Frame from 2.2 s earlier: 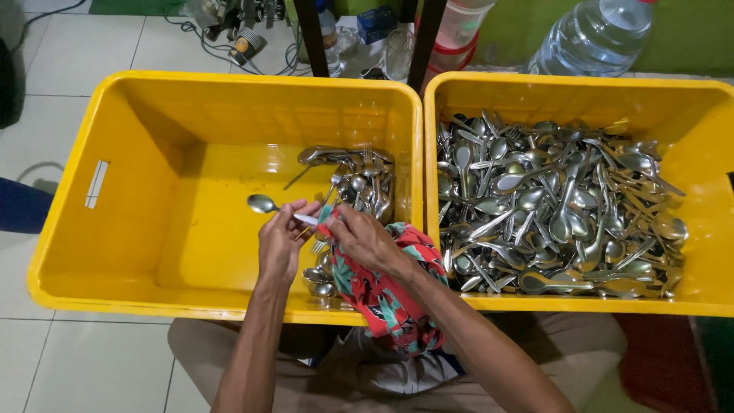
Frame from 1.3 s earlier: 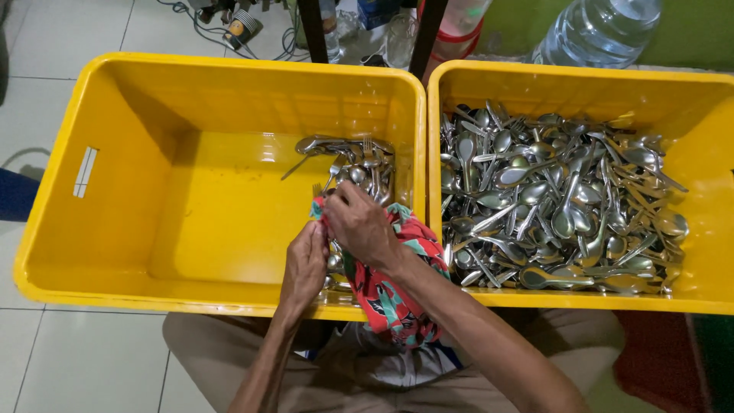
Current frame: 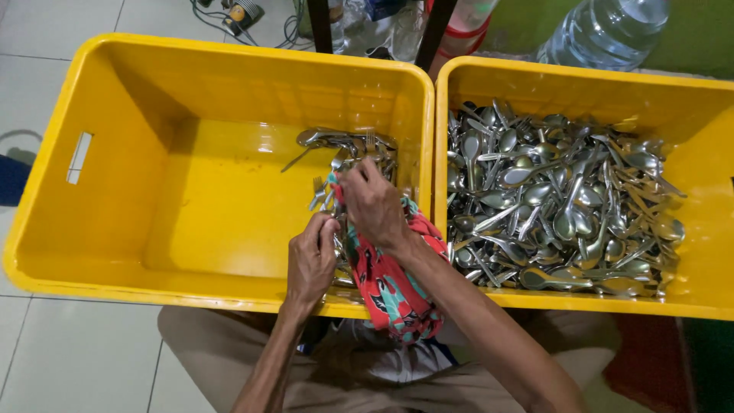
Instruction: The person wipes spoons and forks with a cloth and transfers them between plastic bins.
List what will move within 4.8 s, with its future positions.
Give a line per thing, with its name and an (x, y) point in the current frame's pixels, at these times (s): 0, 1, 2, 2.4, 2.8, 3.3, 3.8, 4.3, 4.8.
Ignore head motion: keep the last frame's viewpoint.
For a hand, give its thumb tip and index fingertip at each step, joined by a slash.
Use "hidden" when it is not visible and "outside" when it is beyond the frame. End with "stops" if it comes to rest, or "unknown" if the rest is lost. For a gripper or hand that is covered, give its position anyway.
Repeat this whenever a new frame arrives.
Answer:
red and teal floral cloth: (396, 281) (396, 280) (389, 277) (394, 281) (386, 270) (380, 261) (394, 278) (412, 285) (402, 298)
steel spoon: (330, 201) (325, 207) hidden hidden (424, 156) (410, 202) (391, 263) (405, 206) (369, 214)
left hand: (330, 222)/(337, 226) (321, 216)/(326, 223) (349, 208)/(328, 198) (366, 225)/(361, 232) (343, 227)/(353, 239) (330, 225)/(341, 225) (327, 226)/(365, 226) (380, 246)/(399, 237) (372, 245)/(379, 250)
right hand: (334, 195)/(339, 193) (335, 194)/(342, 195) (344, 198)/(346, 198) (363, 181)/(355, 172) (445, 137)/(438, 140) (359, 250)/(360, 227) (420, 208)/(415, 218) (412, 181)/(412, 195) (368, 188)/(374, 194)

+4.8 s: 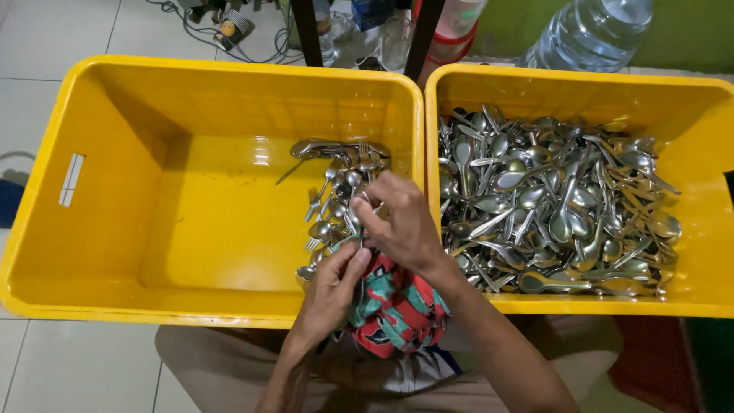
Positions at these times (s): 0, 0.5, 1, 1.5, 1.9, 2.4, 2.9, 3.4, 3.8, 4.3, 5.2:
red and teal floral cloth: (396, 307) (367, 279) (390, 269) (428, 260) (400, 277) (401, 259) (414, 268) (395, 282) (393, 292) (390, 299) (379, 262)
steel spoon: (360, 224) (275, 199) (277, 197) (301, 199) (326, 202) (318, 214) (341, 235) (352, 221) (320, 224) (283, 226) hidden
left hand: (364, 254)/(371, 259) (285, 220)/(309, 207) (284, 215)/(298, 232) (387, 265)/(376, 275) (371, 253)/(350, 268) (318, 236)/(328, 241) (347, 249)/(347, 259) (344, 243)/(348, 260) (318, 217)/(346, 221) (240, 195)/(265, 205) (328, 201)/(340, 205)
right hand: (358, 199)/(364, 204) (359, 242)/(349, 224) (450, 214)/(420, 209) (497, 198)/(475, 199) (417, 301)/(395, 223) (404, 211)/(395, 177) (350, 213)/(361, 211) (345, 224)/(338, 218) (332, 250)/(341, 264) (323, 277)/(331, 281) (387, 195)/(367, 196)

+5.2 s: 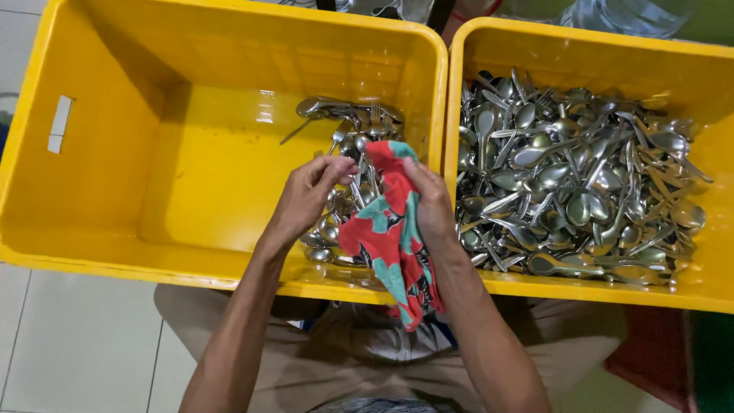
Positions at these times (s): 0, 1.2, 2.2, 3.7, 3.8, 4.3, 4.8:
red and teal floral cloth: (392, 235) (402, 216) (399, 251) (408, 253) (412, 253) (416, 262) (413, 256)
steel soup spoon: hidden hidden (280, 166) (332, 179) stops
left hand: (339, 166)/(352, 171) (323, 188)/(330, 182) (272, 193)/(263, 193) (326, 195)/(328, 202) (322, 194)/(328, 202) (325, 195)/(330, 201) (326, 195)/(334, 209)
right hand: (405, 162)/(382, 162) (435, 139)/(417, 147) (394, 151)/(396, 143) (351, 166)/(357, 166) (359, 170)/(363, 170) (355, 180)/(359, 180) (362, 168)/(373, 146)

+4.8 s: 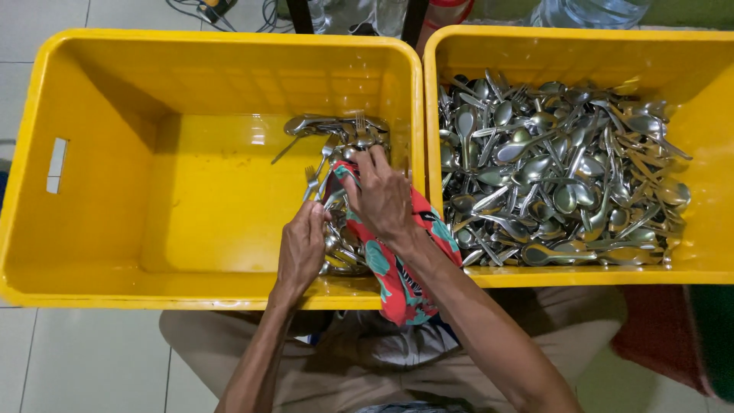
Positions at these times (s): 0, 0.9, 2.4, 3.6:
steel soup spoon: (323, 188) (324, 191) (312, 177) (337, 205)
left hand: (315, 205)/(324, 218) (309, 208)/(318, 219) (304, 204)/(309, 211) (328, 217)/(331, 219)
right hand: (346, 175)/(354, 153) (333, 191)/(338, 191) (328, 194)/(332, 185) (347, 166)/(346, 170)

